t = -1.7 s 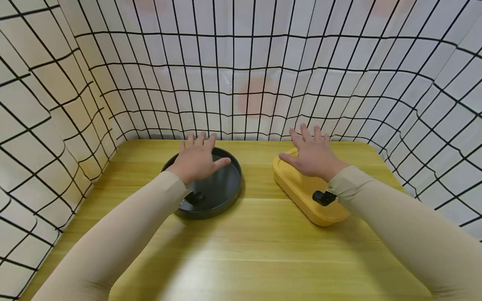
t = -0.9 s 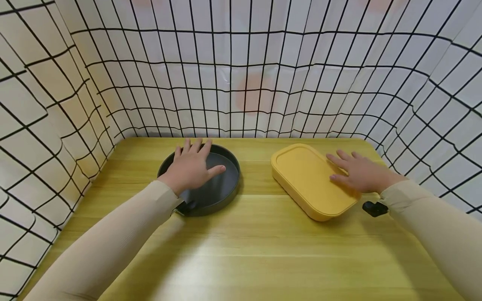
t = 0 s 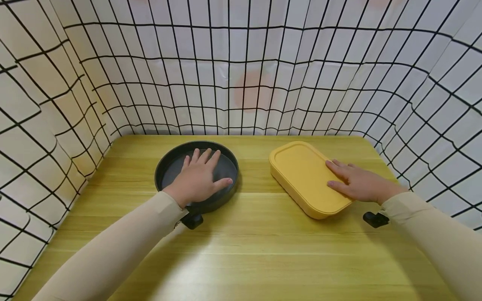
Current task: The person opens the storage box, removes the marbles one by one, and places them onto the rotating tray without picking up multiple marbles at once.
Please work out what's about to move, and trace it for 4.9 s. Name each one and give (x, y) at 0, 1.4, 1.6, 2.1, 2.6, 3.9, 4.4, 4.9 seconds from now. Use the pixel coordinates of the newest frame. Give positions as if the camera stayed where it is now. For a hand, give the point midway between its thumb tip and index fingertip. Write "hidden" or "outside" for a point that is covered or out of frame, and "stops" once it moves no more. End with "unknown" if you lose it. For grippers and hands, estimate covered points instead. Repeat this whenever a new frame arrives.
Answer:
yellow storage box: (301, 197) (292, 191) (290, 191) (286, 191) (285, 190) (285, 190) (275, 182) (281, 177)
yellow box lid: (310, 176) (295, 173) (292, 172) (286, 171) (287, 170) (289, 169) (292, 162) (297, 153)
left hand: (236, 164) (279, 195) (279, 195) (278, 193) (277, 191) (279, 190) stops
right hand: (332, 172) (317, 173) (315, 174) (309, 174) (287, 191) (288, 194) (294, 184) (308, 174)

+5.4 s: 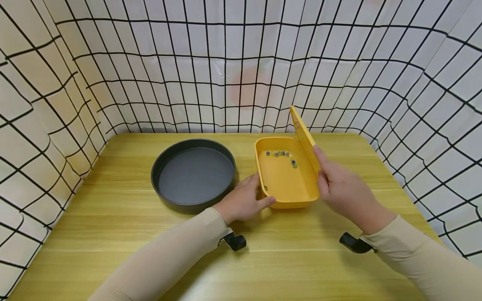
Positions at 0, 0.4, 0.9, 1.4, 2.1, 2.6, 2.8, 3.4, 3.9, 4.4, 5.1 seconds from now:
yellow box lid: (305, 143) (319, 156) (328, 156) (332, 162) (334, 170) (333, 174) (335, 161) stops
right hand: (323, 159) (340, 155) (358, 159) (366, 174) (370, 184) (370, 189) (366, 185) (356, 177) (345, 168) (324, 153) (280, 168)

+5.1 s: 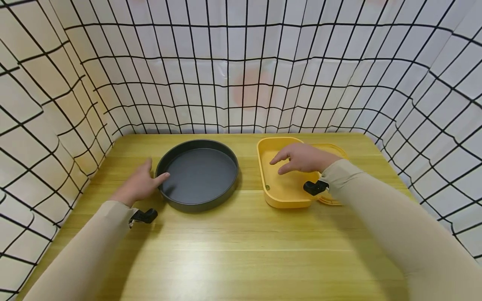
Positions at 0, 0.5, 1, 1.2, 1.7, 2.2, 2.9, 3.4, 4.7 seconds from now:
dark green glass marble: (267, 187) (267, 187) (267, 187) (267, 187) (268, 185) (253, 162) (171, 194) stops
right hand: (283, 168) (278, 180) (277, 186) (278, 190) (277, 185) (262, 165) (219, 158) (279, 144) (286, 156)

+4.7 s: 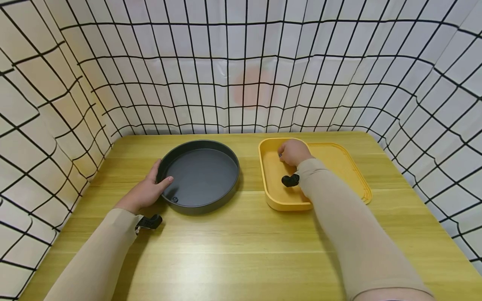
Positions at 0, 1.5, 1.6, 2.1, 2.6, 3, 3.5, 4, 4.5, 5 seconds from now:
blue glass marble: hidden (259, 141) (254, 140) (231, 144) (218, 152) (212, 155) (203, 184) stops
right hand: (287, 156) (267, 142) (262, 142) (242, 146) (229, 153) (223, 155) (223, 154) (269, 142) (287, 151) (288, 155)

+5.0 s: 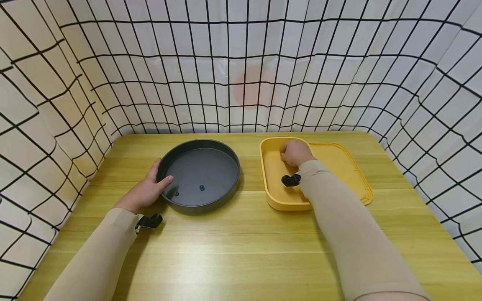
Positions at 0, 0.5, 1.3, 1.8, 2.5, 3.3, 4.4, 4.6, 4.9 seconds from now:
yellow-green glass marble: hidden hidden (269, 139) (248, 137) (214, 150) (175, 200) stops
right hand: (288, 155) (288, 156) (277, 140) (256, 138) (224, 150) (282, 141) (292, 155) stops

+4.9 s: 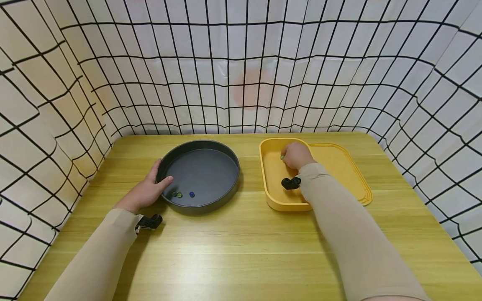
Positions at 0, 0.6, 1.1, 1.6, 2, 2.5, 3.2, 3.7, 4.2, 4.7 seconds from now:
light green glass marble: (282, 157) (281, 155) (274, 144) (256, 137) (235, 140) (217, 148) (206, 152) (208, 178) stops
right hand: (291, 157) (288, 155) (281, 144) (264, 138) (243, 141) (226, 148) (215, 153) (215, 152) (253, 131) (306, 136)

